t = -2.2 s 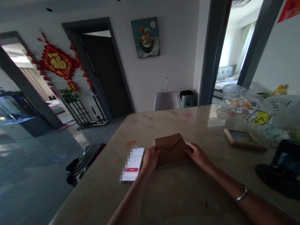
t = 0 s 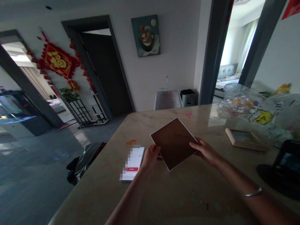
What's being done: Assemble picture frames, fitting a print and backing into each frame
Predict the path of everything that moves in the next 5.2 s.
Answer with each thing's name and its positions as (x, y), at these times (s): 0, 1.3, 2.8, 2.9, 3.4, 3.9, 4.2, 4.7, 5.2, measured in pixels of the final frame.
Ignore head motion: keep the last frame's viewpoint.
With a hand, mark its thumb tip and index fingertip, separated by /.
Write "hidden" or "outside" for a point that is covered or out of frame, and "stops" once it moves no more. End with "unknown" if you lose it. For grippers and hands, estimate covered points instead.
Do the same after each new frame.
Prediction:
white picture frame: (174, 143) (175, 151) (177, 153) (177, 153) (177, 153) (177, 153) (177, 153) (177, 153) (175, 148)
left hand: (162, 147)/(162, 148) (163, 148)/(166, 149) (158, 147)/(152, 132) (159, 149)/(153, 133) (159, 151)/(155, 136) (159, 152)/(156, 139) (161, 150)/(158, 156) (161, 153)/(159, 159) (161, 153)/(159, 152)
right hand: (191, 143)/(187, 138) (188, 147)/(186, 141) (198, 142)/(196, 127) (197, 144)/(194, 129) (196, 146)/(190, 132) (195, 147)/(192, 133) (192, 147)/(193, 152) (191, 149)/(193, 156) (190, 146)/(189, 146)

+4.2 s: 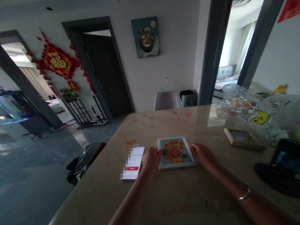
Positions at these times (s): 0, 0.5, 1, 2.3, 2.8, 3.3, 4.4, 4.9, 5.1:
brown backing board with stand: hidden hidden hidden (176, 151) (178, 154) (181, 153) (177, 153) stops
right hand: (191, 147)/(192, 152) (190, 149)/(192, 155) (189, 146)/(189, 146) (170, 173)/(162, 166) (174, 160)/(176, 165) (189, 143)/(194, 148) (190, 139)/(198, 154) stops

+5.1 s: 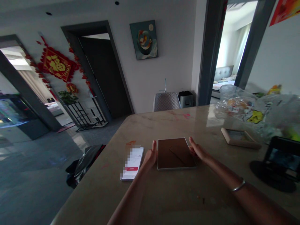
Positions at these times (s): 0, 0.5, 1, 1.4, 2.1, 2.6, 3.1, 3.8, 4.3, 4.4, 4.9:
brown backing board with stand: (175, 153) (174, 153) (175, 153) (175, 153) (174, 150) (174, 148) (174, 148) (174, 148) (174, 147) stops
right hand: (190, 138)/(194, 152) (185, 144)/(188, 147) (180, 157)/(178, 147) (180, 155)/(179, 147) (179, 152)/(180, 146) (180, 150)/(179, 147) (180, 149)/(181, 148) (180, 153)/(178, 150) (181, 148)/(180, 148) (181, 150)/(179, 148) (180, 149)/(178, 145)

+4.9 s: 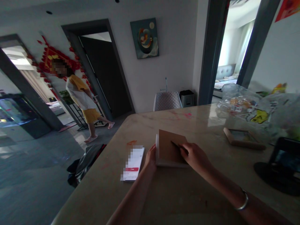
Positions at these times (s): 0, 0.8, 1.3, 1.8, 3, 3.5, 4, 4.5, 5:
brown backing board with stand: (173, 148) (202, 139) (203, 140) (203, 140) (203, 140) (203, 140) (203, 140) (203, 140) hidden
sunflower print: hidden (172, 150) (171, 150) (171, 149) (184, 137) (170, 143) (170, 147) (195, 131) (198, 136)
left hand: (158, 146)/(161, 143) (157, 147)/(159, 145) (157, 149)/(160, 146) (157, 149)/(159, 147) (156, 147)/(160, 147) (159, 149)/(163, 149) (159, 149)/(164, 149) (158, 149)/(158, 146) (157, 153)/(159, 145)
right hand: (182, 149)/(179, 145) (202, 140)/(200, 136) (182, 157)/(179, 148) (179, 164)/(172, 153) (193, 139)/(192, 144) (180, 154)/(176, 152) (179, 157)/(172, 150) (203, 135)/(202, 134) (208, 137)/(209, 130)

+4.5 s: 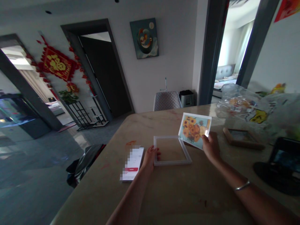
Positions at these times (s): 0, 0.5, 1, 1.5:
sunflower print: (195, 131) (198, 136) stops
right hand: (203, 135)/(201, 134) (207, 137)/(209, 130) (210, 137)/(214, 131) (199, 142)/(200, 137)

